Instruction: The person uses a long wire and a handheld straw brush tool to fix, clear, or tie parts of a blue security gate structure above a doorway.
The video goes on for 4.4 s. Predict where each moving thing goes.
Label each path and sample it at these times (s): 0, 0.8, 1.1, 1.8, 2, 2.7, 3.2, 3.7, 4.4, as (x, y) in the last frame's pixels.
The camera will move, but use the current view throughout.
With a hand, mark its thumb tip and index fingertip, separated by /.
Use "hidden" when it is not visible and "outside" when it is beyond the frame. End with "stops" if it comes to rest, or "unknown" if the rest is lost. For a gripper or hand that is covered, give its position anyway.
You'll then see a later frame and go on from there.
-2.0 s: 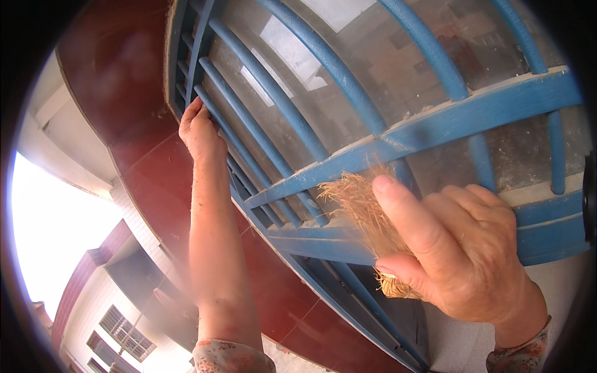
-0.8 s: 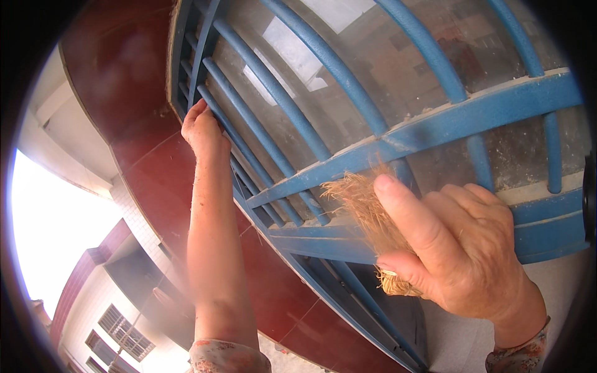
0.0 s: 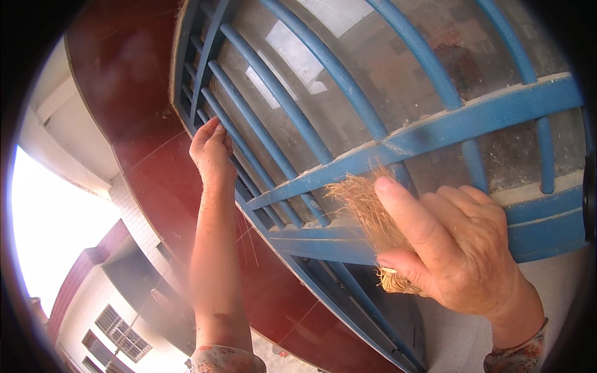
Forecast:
straw hand brush: (386, 241) (386, 240) (388, 241) (391, 238) (391, 238) (393, 236) (394, 237) (394, 238) (357, 218)
long thin wire: (243, 216) hidden hidden (228, 188) (226, 168) (202, 126) (211, 118) (219, 115) (227, 190)
left hand: (222, 123)/(224, 116) (214, 107)/(213, 99) (215, 111)/(217, 101) (217, 121)/(219, 111) (221, 114)/(223, 104) (207, 145)/(204, 125) (213, 125)/(209, 107) (219, 122)/(214, 108) (211, 124)/(206, 109)
right hand: (394, 255)/(387, 177) (394, 253)/(387, 178) (395, 255)/(388, 179) (398, 249)/(390, 175) (397, 249)/(389, 175) (398, 246)/(393, 176) (400, 246)/(391, 176) (398, 246)/(392, 178) (397, 250)/(384, 212)

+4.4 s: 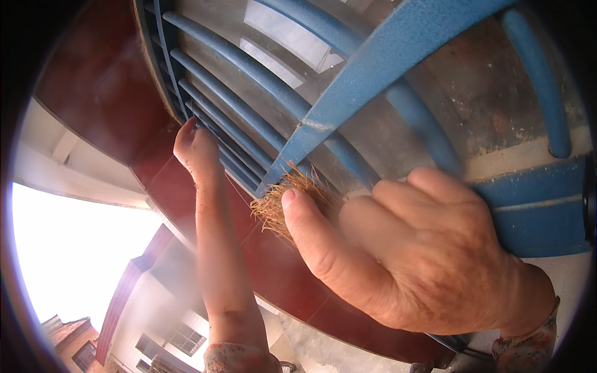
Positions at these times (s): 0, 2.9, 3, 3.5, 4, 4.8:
straw hand brush: (289, 210) (152, 205) (115, 150) (142, 83) (151, 73) (159, 57)
long thin wire: (233, 185) (265, 217) (266, 210) (253, 161) (272, 165) (269, 165)
left hand: (204, 131)/(198, 118) (221, 164)/(223, 164) (213, 159)/(225, 155) (260, 167)/(263, 167) (275, 170)/(275, 179) (273, 169)/(273, 175)
right hand: (352, 237)/(311, 202) (197, 222)/(165, 179) (149, 173)/(140, 152) (148, 90)/(145, 82) (147, 79)/(146, 68) (166, 61)/(159, 54)

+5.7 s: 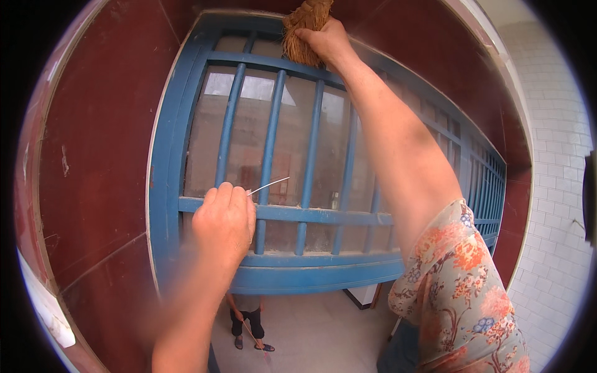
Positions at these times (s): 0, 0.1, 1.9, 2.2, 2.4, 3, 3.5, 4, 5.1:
straw hand brush: (303, 23) (283, 18) (365, 85) (310, 145) (310, 139) (308, 142) (324, 143) (359, 127) (324, 333)
long thin wire: (254, 192) (249, 192) (254, 192) (256, 192) (259, 193) (254, 191) (248, 193) hidden (228, 186)
right hand: (296, 28)/(300, 20) (287, 27)/(291, 20) (316, 76)/(321, 53) (302, 121)/(293, 99) (292, 114)/(292, 89) (302, 114)/(292, 91) (316, 118)/(308, 97) (312, 139)/(295, 119) (317, 311)/(315, 302)

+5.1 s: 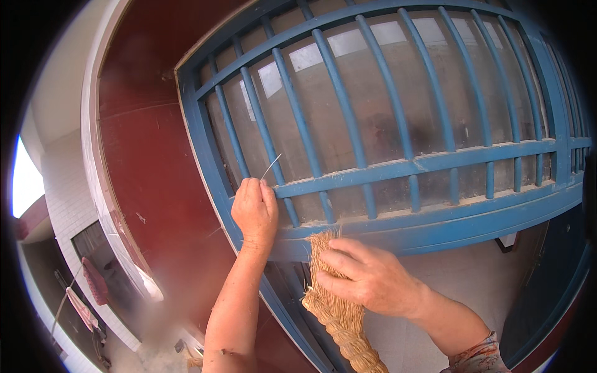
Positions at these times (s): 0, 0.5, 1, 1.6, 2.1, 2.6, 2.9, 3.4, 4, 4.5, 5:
straw hand brush: (338, 308) (331, 332) (315, 344) (318, 327) (335, 321) (316, 312) (290, 267) (243, 223) (277, 295) (292, 318) (306, 340)
long thin wire: (264, 175) (238, 174) (227, 172) (241, 173) (286, 265) (254, 231) (235, 202) (254, 200) (308, 189) (377, 178) (399, 258)
left hand: (266, 183)/(263, 191) (246, 183)/(247, 191) (237, 180)/(240, 189) (247, 177)/(251, 189) (286, 262)/(315, 275) (261, 243)/(294, 245) (242, 204)/(270, 197) (260, 209)/(281, 194) (247, 239)/(257, 224) (291, 282)/(294, 261) (317, 312)/(319, 300)
right hand: (339, 284)/(332, 274) (331, 319)/(319, 313) (312, 332)/(301, 326) (315, 312)/(307, 299) (335, 294)/(329, 285) (320, 286)/(292, 280) (316, 259)/(310, 241) (269, 240)/(273, 235) (331, 144)/(325, 151) (451, 96)/(444, 97) (463, 195)/(458, 196)

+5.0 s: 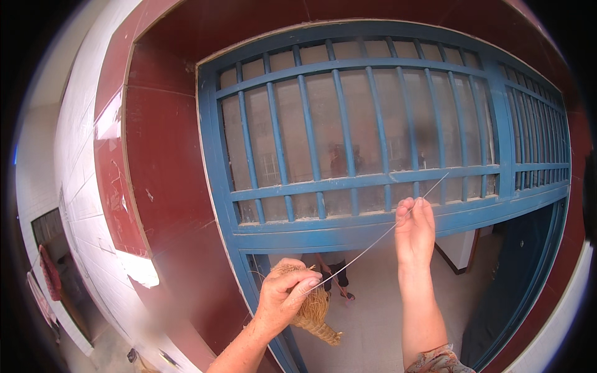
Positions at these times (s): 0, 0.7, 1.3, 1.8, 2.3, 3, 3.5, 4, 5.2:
straw hand brush: (311, 310) (310, 302) (264, 235) (259, 235) (260, 237) (270, 240) stops
long thin wire: (381, 239) (339, 258) (328, 199) (304, 164) (310, 164) (332, 140) (309, 109) (336, 143) (335, 106)
left hand: (320, 284)/(320, 274) (294, 255)/(306, 261) (262, 179)/(264, 181) (259, 186)/(260, 185) (259, 187)/(260, 185) (263, 186)/(266, 185) stops
right hand: (423, 199)/(419, 200) (393, 250)/(397, 248) (315, 162)/(306, 150) (301, 122)/(299, 108) (292, 123)/(289, 109) (299, 101)/(295, 89) (304, 107)/(293, 99) (302, 102)/(302, 89) (307, 102)/(295, 100)

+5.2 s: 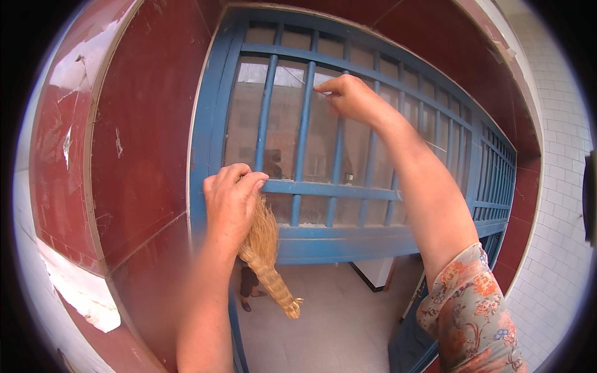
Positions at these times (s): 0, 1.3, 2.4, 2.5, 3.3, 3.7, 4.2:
straw hand brush: (261, 250) (255, 252) (376, 223) (375, 223) (373, 227) stops
long thin wire: (359, 112) (376, 146) (365, 175) (364, 175) (355, 173) (353, 175) (350, 179)
left hand: (261, 181)/(263, 177) (234, 182)/(247, 171) (259, 77)/(260, 57) (259, 76)/(260, 57) (256, 89)/(260, 81) (251, 169)/(257, 166) (253, 177)/(271, 167)
right hand: (332, 97)/(316, 89) (381, 161)/(368, 145) (378, 234)/(379, 221) (378, 234)/(380, 221) (376, 242)/(381, 228) stops

